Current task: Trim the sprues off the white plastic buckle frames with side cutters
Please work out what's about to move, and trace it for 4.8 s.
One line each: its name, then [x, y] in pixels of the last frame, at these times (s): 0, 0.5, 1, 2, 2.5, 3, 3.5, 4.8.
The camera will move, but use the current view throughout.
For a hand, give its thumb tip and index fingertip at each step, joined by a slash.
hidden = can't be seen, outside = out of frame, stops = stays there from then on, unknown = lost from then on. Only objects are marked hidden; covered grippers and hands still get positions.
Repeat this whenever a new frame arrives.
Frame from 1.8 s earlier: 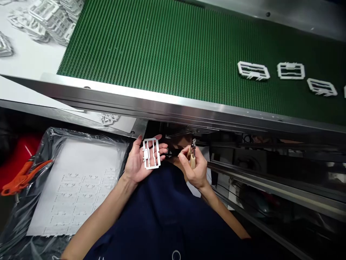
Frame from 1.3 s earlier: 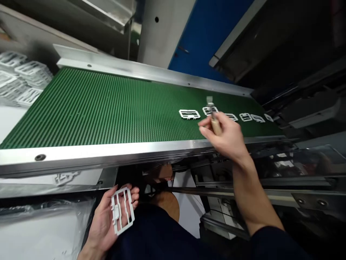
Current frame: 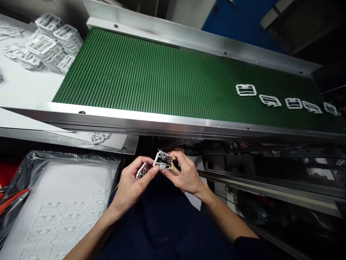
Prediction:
side cutters with tan handles: [172, 164] [176, 161] [189, 154] [188, 156] [183, 156] [177, 162] [174, 166] [179, 180]
white plastic buckle frame: [142, 171] [136, 176] [141, 183] [144, 177] [146, 159] [151, 164] [146, 170] [155, 174]
white plastic buckle frame: [163, 161] [158, 158] [159, 157] [164, 166] [165, 170] [164, 181] [162, 186] [165, 190]
left hand: [158, 168]/[155, 165] [150, 162]/[146, 160] [152, 169]/[150, 165] [159, 169]/[157, 170] [161, 159]/[160, 158] [159, 167]/[151, 171] [154, 175]/[148, 179] [166, 173]/[163, 179]
right hand: [164, 170]/[168, 158] [163, 170]/[171, 154] [172, 158]/[178, 155] [178, 161]/[179, 158] [172, 164]/[175, 161] [169, 173]/[172, 171] [166, 178]/[168, 174] [187, 184]/[181, 176]

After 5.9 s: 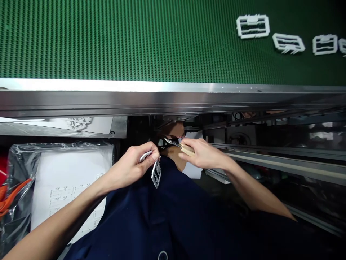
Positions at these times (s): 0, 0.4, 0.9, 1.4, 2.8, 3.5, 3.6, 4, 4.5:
side cutters with tan handles: [180, 146] [173, 150] [171, 147] [173, 149] [171, 144] [173, 142] [172, 140] [154, 150] [154, 144]
white plastic buckle frame: [146, 155] [144, 147] [139, 166] [137, 172] [139, 160] [137, 155] [136, 154] [129, 159] hidden
white plastic buckle frame: [156, 173] [160, 163] [153, 157] [143, 162] [142, 150] [152, 145] [150, 147] [132, 154] hidden
left hand: [160, 155]/[156, 161] [158, 150]/[158, 137] [146, 142]/[159, 141] [141, 145]/[156, 145] [136, 133]/[147, 131] [133, 129]/[145, 128] [131, 128]/[144, 128] [131, 138]/[133, 136] [82, 180]/[83, 182]
right hand: [182, 157]/[184, 155] [162, 164]/[168, 158] [157, 157]/[164, 154] [177, 153]/[174, 148] [163, 153]/[166, 154] [157, 152]/[163, 149] [156, 153]/[161, 150] [142, 157]/[147, 156] [137, 151]/[145, 147]

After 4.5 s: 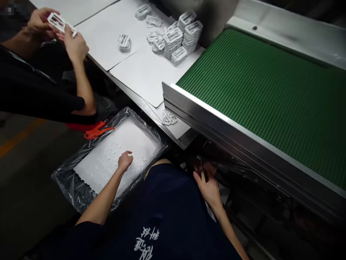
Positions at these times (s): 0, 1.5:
side cutters with tan handles: [203, 173] [191, 125]
left hand: [135, 152]/[134, 154] [132, 168]/[136, 165]
right hand: [196, 171]/[199, 171] [140, 158]/[137, 157]

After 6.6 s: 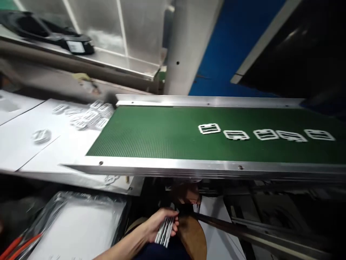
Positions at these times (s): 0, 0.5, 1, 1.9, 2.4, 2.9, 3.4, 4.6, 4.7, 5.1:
side cutters with tan handles: [128, 179] [120, 182] [127, 188] [141, 201] [158, 204] [163, 202] [163, 201] [163, 206] stops
stack of white buckle frames: [166, 230] [111, 233] [107, 230] [98, 226] [118, 243] [121, 236] [121, 236] [120, 241] [120, 241] [123, 239]
white plastic buckle frame: [111, 179] [111, 179] [109, 176] [123, 198] [144, 217] [147, 215] [147, 214] [143, 218] stops
left hand: [177, 212]/[177, 220] [119, 205]/[120, 202] [101, 171]/[99, 174] [109, 200]/[107, 204] [131, 214]/[129, 217] [134, 211]/[131, 214] [133, 211]/[131, 214] [130, 214]/[128, 216] [130, 213]/[129, 216] [133, 212]/[132, 214]

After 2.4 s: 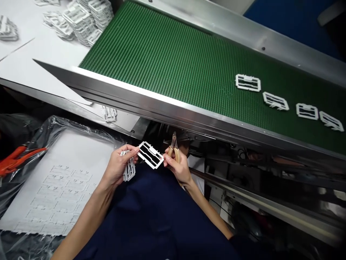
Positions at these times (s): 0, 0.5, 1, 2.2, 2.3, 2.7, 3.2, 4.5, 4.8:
side cutters with tan handles: [174, 147] [181, 146] [182, 145] [187, 149] [187, 149] [188, 149] [188, 148] [173, 151] [173, 162]
stack of white buckle frames: [128, 168] [132, 164] [132, 163] [132, 167] [133, 167] [134, 166] [134, 166] [135, 151] [142, 162]
white plastic buckle frame: [150, 155] [154, 154] [155, 153] [152, 155] [152, 155] [153, 154] [153, 154] [154, 163] [155, 176]
left hand: [141, 149]/[137, 152] [145, 147]/[141, 149] [145, 147]/[141, 149] [142, 149]/[139, 150] [142, 148]/[140, 150] [145, 148]/[142, 149] [145, 148]/[142, 150] [150, 152]/[148, 157] [157, 163]/[153, 169]
right hand: [166, 156]/[166, 152] [171, 155]/[171, 151] [172, 155]/[172, 150] [169, 163]/[174, 152] [168, 163]/[174, 152] [169, 162]/[174, 152] [170, 162]/[174, 151] [163, 163]/[165, 156] [170, 171]/[168, 162]

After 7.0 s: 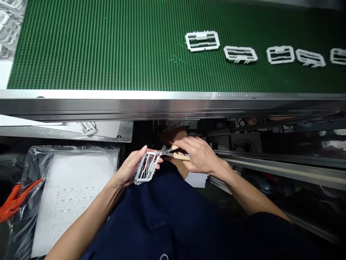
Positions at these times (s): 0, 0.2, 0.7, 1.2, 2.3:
side cutters with tan handles: [174, 152] [174, 152] [173, 146] [157, 134] [184, 144]
stack of white buckle frames: [143, 172] [142, 172] [142, 170] [145, 171] [146, 155]
white plastic buckle frame: [148, 165] [148, 165] [147, 164] [151, 164] [165, 152]
left hand: [148, 147]/[158, 153] [148, 147]/[158, 154] [146, 144]/[158, 151] [153, 143]/[163, 153] [152, 131]/[161, 139]
right hand: [181, 156]/[175, 148] [180, 154]/[175, 150] [177, 152]/[176, 150] [153, 140]/[154, 135] [174, 152]/[177, 147]

